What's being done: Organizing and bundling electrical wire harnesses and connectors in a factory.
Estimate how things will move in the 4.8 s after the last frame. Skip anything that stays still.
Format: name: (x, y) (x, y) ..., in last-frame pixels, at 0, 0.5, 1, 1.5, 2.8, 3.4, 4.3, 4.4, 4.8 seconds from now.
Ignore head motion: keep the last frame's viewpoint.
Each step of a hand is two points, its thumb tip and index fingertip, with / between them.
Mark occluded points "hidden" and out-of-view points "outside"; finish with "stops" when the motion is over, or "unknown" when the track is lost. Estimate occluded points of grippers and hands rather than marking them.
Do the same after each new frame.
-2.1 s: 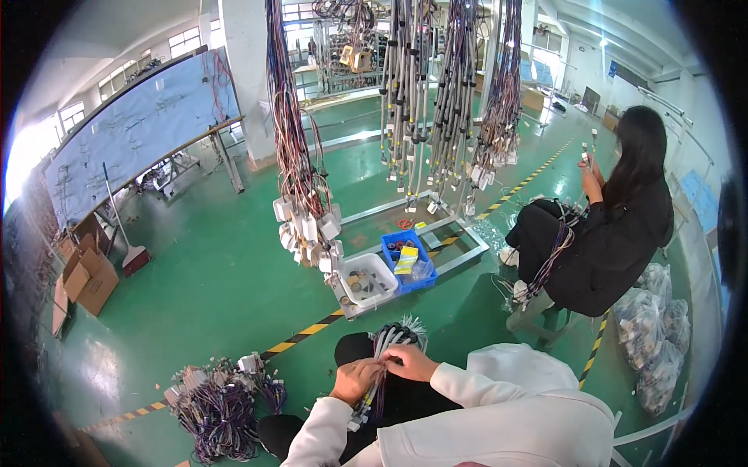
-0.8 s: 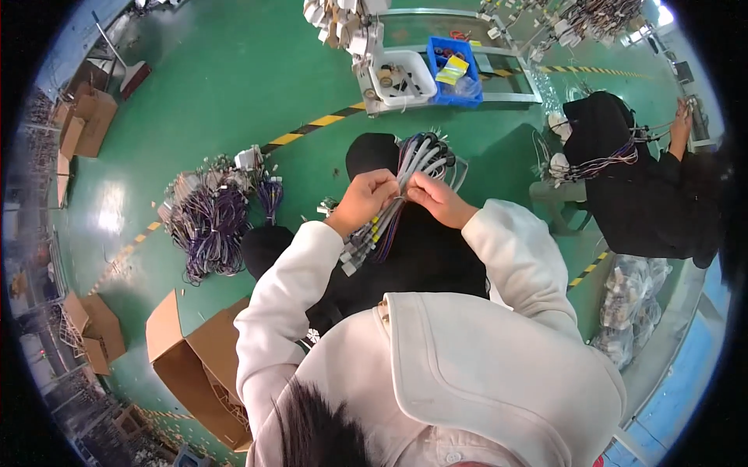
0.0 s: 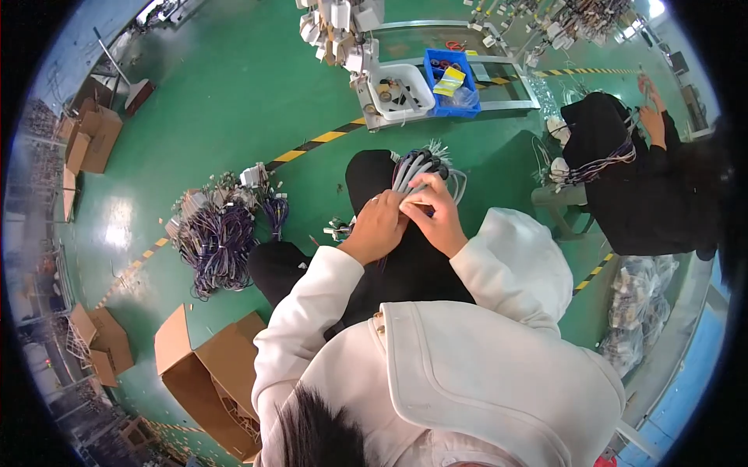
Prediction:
bundle of grey and purple wire harnesses: (404, 196) (395, 202) (391, 207) (401, 209) (374, 206) (386, 206) (393, 202) (391, 205) (390, 209)
white tie strip: (408, 198) (401, 198) (407, 198) (408, 224) (381, 218) (386, 212) (390, 205) (388, 208) (386, 213)
left hand: (402, 212)/(403, 205) (398, 204)/(397, 209) (394, 207)/(399, 206) (399, 215)/(392, 208) (373, 213)/(365, 192) (385, 214)/(378, 211) (390, 210)/(385, 206) (388, 210)/(384, 207) (373, 217)/(368, 218)
right hand: (405, 208)/(408, 204) (407, 205)/(405, 196) (425, 196)/(423, 197) (422, 245)/(422, 243) (382, 214)/(381, 208) (391, 216)/(389, 209) (395, 212)/(393, 204) (395, 214)/(394, 206) (407, 209)/(408, 206)

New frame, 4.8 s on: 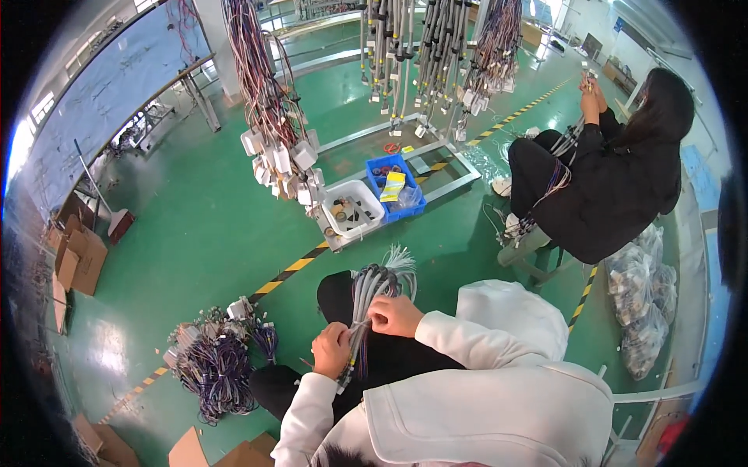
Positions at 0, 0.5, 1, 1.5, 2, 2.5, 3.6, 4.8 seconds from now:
bundle of grey and purple wire harnesses: (362, 321) (360, 329) (327, 287) (265, 295) (246, 339) (244, 356) stops
wire harness with yellow-rimmed white housing: hidden hidden hidden hidden hidden hidden (321, 243) (326, 271)
left hand: (348, 331)/(344, 333) (341, 342)/(333, 333) (277, 385)/(275, 381) (252, 337)/(260, 324) (233, 373)/(223, 363) (254, 371)/(250, 364) (312, 217)/(317, 205) (308, 253)/(324, 253)
right hand: (375, 318)/(375, 315) (379, 338)/(348, 315) (327, 291)/(320, 278) (249, 286)/(248, 289) (240, 337)/(241, 340) (271, 300)/(272, 304) (333, 212)/(319, 212) (366, 329)/(338, 314)

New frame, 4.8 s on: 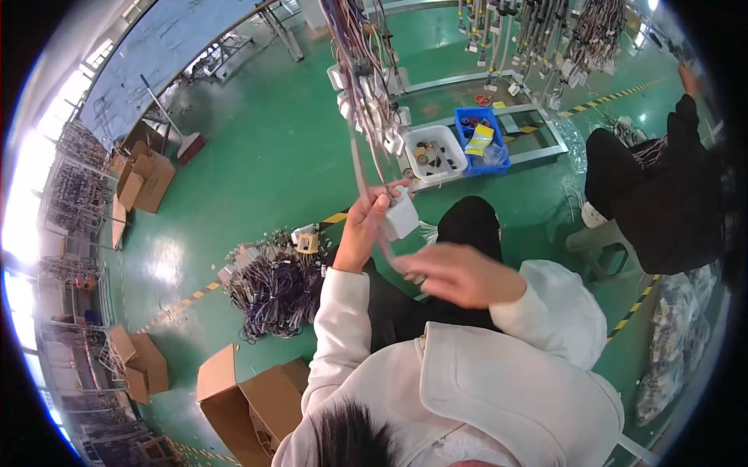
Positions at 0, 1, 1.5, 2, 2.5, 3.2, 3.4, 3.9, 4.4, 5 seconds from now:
wire harness with yellow-rimmed white housing: (399, 216) (401, 237) (342, 254) (355, 250) (371, 251) (381, 246) (382, 248) (389, 254) (381, 249) (370, 249)
left hand: (383, 194)/(399, 197) (359, 197)/(351, 172) (309, 224)/(329, 198) (313, 219)/(347, 210) (330, 220)/(368, 212) (337, 237)/(367, 215) (335, 234)/(370, 217) (338, 229)/(374, 220) (331, 231)/(368, 216) (322, 228)/(355, 217)
right hand: (426, 286)/(402, 265) (412, 267)/(415, 261) (383, 286)/(371, 273) (388, 281)/(377, 272) (394, 279)/(384, 274) (391, 260)/(387, 257) (391, 261)/(387, 259) (386, 265)/(394, 200) (401, 263)/(401, 234) (397, 280)/(395, 267)

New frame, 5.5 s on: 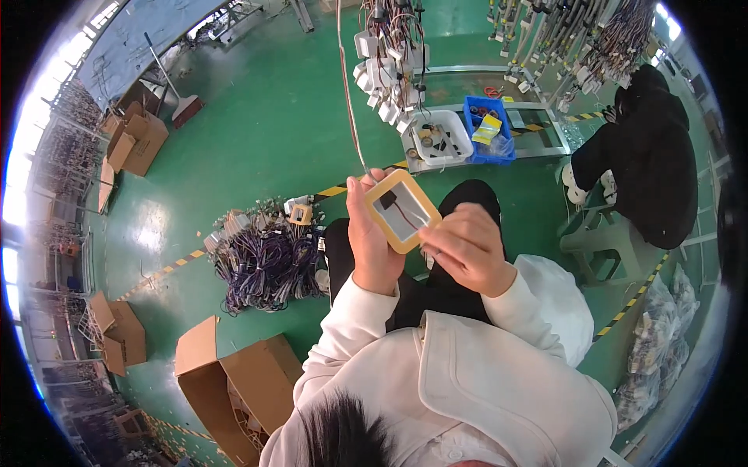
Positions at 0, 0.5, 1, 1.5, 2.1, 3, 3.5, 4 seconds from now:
wire harness with yellow-rimmed white housing: (402, 210) (405, 216) (410, 216) (402, 205) (399, 214) (396, 216) (376, 221) (319, 257)
left hand: (346, 182)/(380, 178) (353, 178)/(388, 180) (366, 190)/(398, 184) (365, 205)/(393, 185) (354, 198)/(394, 181) (387, 218)/(379, 167) (372, 225)/(365, 180) (322, 258)/(304, 221)
right hand: (429, 249)/(424, 234) (431, 239)/(419, 235) (428, 249)/(433, 239) (413, 238)/(416, 233) (407, 234)/(405, 227) (412, 240)/(410, 216) (389, 250)/(390, 234) (397, 87)/(397, 68)

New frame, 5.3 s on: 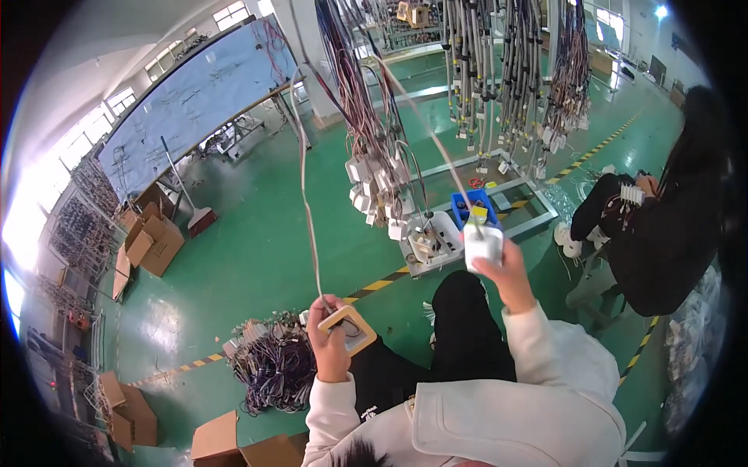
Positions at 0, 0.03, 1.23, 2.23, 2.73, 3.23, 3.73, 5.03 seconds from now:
wire harness with yellow-rimmed white housing: (347, 330) (349, 330) (401, 275) (405, 289) (385, 292) (396, 295) (382, 283) (281, 348)
wire harness with yellow-rimmed white housing: (483, 246) (483, 254) (420, 292) (418, 296) (392, 294) (404, 296) (391, 291) (283, 361)
left hand: (339, 332)/(330, 300) (343, 331)/(335, 300) (410, 282)/(399, 249) (407, 303)/(392, 251) (389, 286)/(378, 248) (370, 272)/(379, 247) (381, 295)/(360, 261) (269, 358)/(235, 295)
right hand: (477, 261)/(475, 236) (480, 269)/(474, 240) (415, 308)/(433, 259) (400, 330)/(430, 266) (450, 310)/(423, 308) (423, 322)/(419, 318) (403, 318)/(405, 314) (345, 170)/(348, 165)

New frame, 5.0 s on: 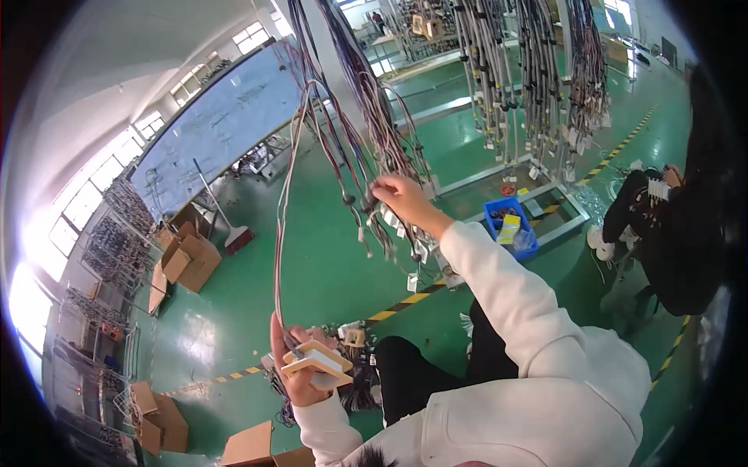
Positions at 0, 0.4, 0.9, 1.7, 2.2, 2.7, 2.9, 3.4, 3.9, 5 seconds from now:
wire harness with yellow-rimmed white housing: (317, 361) (261, 356) (255, 361) (241, 401) (228, 388) (267, 364) (273, 358) (292, 353) (371, 322) (414, 306)
wire harness with yellow-rimmed white housing: (319, 372) (257, 368) (250, 372) (240, 414) (226, 402) (263, 375) (270, 367) (286, 362) (378, 329) (423, 310)
wire harness with yellow-rimmed white housing: (414, 281) (393, 310) (461, 302) (432, 288) (447, 303) (474, 330) (482, 327) (504, 287) (466, 316) (434, 315)
left hand: (306, 369)/(274, 312) (247, 357)/(219, 319) (240, 360)/(212, 322) (220, 409)/(186, 360) (211, 397)/(178, 353) (254, 367)/(217, 323) (265, 358)/(228, 315) (287, 354)/(251, 314) (375, 314)/(344, 290) (420, 312)/(400, 275)
right hand: (374, 191)/(376, 186) (453, 155)/(439, 158) (474, 155)/(476, 149) (337, 164)/(341, 144) (343, 177)/(342, 167) (442, 200)/(434, 214) (468, 213)/(450, 233) (467, 240)/(453, 254) (462, 295)/(449, 283) (416, 339)/(439, 274)

